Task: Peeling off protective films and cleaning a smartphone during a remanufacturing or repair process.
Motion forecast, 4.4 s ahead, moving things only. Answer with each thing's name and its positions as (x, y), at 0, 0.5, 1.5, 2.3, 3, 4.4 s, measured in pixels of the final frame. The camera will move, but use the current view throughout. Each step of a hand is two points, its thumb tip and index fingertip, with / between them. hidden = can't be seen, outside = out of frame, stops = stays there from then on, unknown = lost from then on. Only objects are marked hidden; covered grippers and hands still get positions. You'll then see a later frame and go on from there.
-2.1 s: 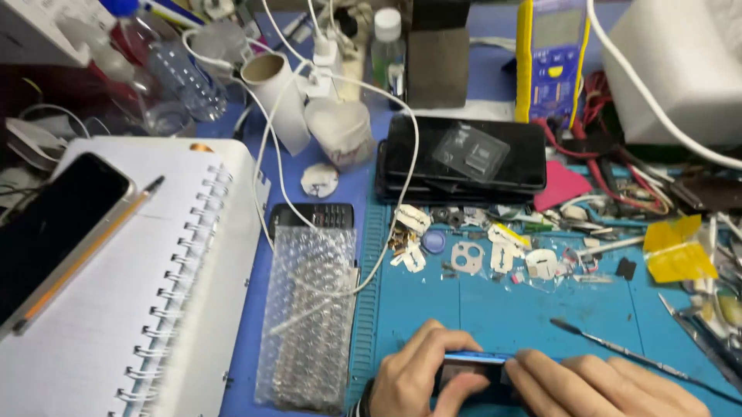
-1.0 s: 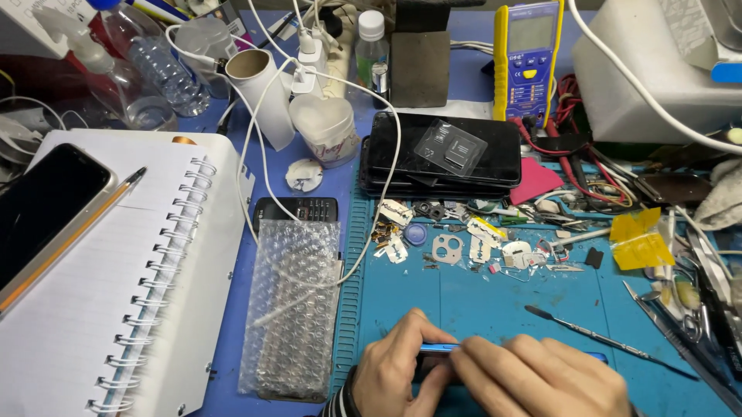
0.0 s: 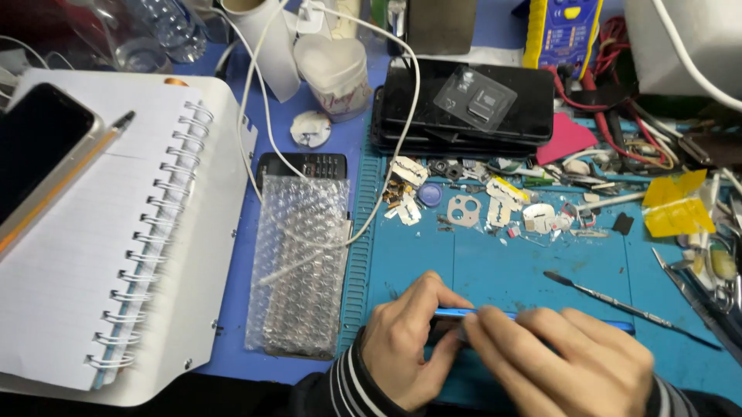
blue smartphone with black screen: (531, 328) (506, 321) (506, 320) (513, 325) (524, 323) (478, 321)
clear protective film with barcode stickers: hidden hidden hidden (502, 332) (520, 330) hidden
left hand: (455, 335)/(462, 310) (460, 326)/(452, 305) (452, 326)/(452, 304) (468, 326)/(455, 309) (467, 330)/(456, 298) (491, 332)/(483, 294)
right hand: (494, 335)/(477, 323) (506, 339)/(487, 315) (481, 324)/(464, 315) (541, 349)/(518, 323) (595, 350)/(581, 327) (513, 318)/(531, 303)

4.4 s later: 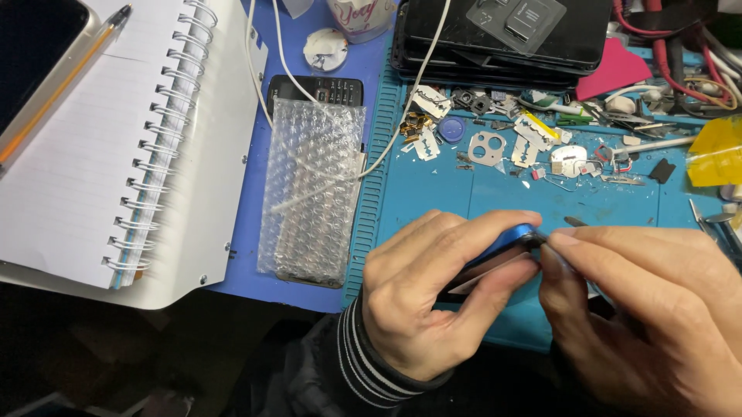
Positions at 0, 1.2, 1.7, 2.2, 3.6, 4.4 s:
blue smartphone with black screen: (510, 255) (508, 261) (512, 261) (510, 255) (498, 256) (467, 227)
left hand: (526, 267)/(527, 220) (530, 272)/(531, 227) (531, 273)/(535, 227) (534, 267)/(532, 226) (514, 269)/(515, 224) (411, 182)/(410, 141)
right hand: (548, 255)/(577, 239) (531, 274)/(557, 254) (554, 258)/(569, 242) (560, 258)/(573, 231) (542, 252)/(561, 232) (585, 299)/(581, 289)

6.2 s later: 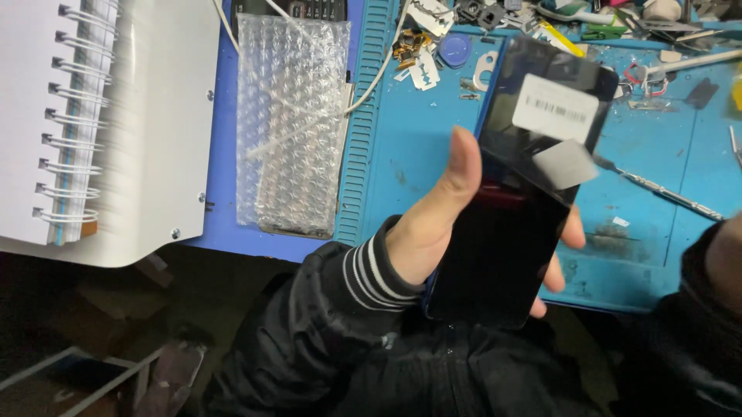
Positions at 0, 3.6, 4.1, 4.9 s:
clear protective film with barcode stickers: (545, 122) hidden hidden (595, 282)
left hand: (459, 150)/(492, 106) (592, 226)/(603, 210) (562, 240)/(570, 228) (563, 282)/(574, 272)

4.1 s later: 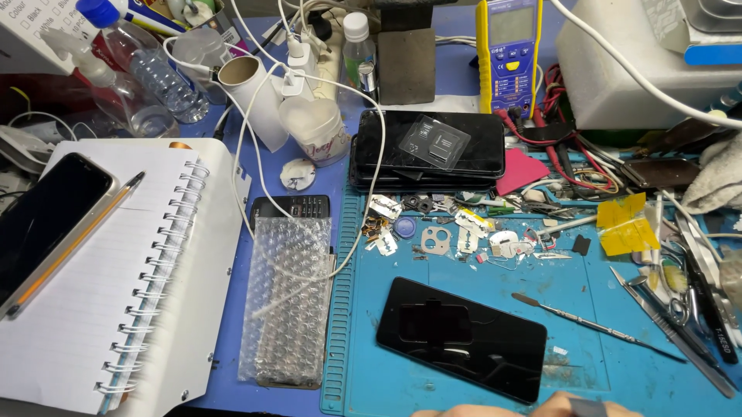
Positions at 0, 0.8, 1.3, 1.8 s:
left hand: (505, 385)/(508, 373) outside/(516, 412) outside outside/(478, 411)

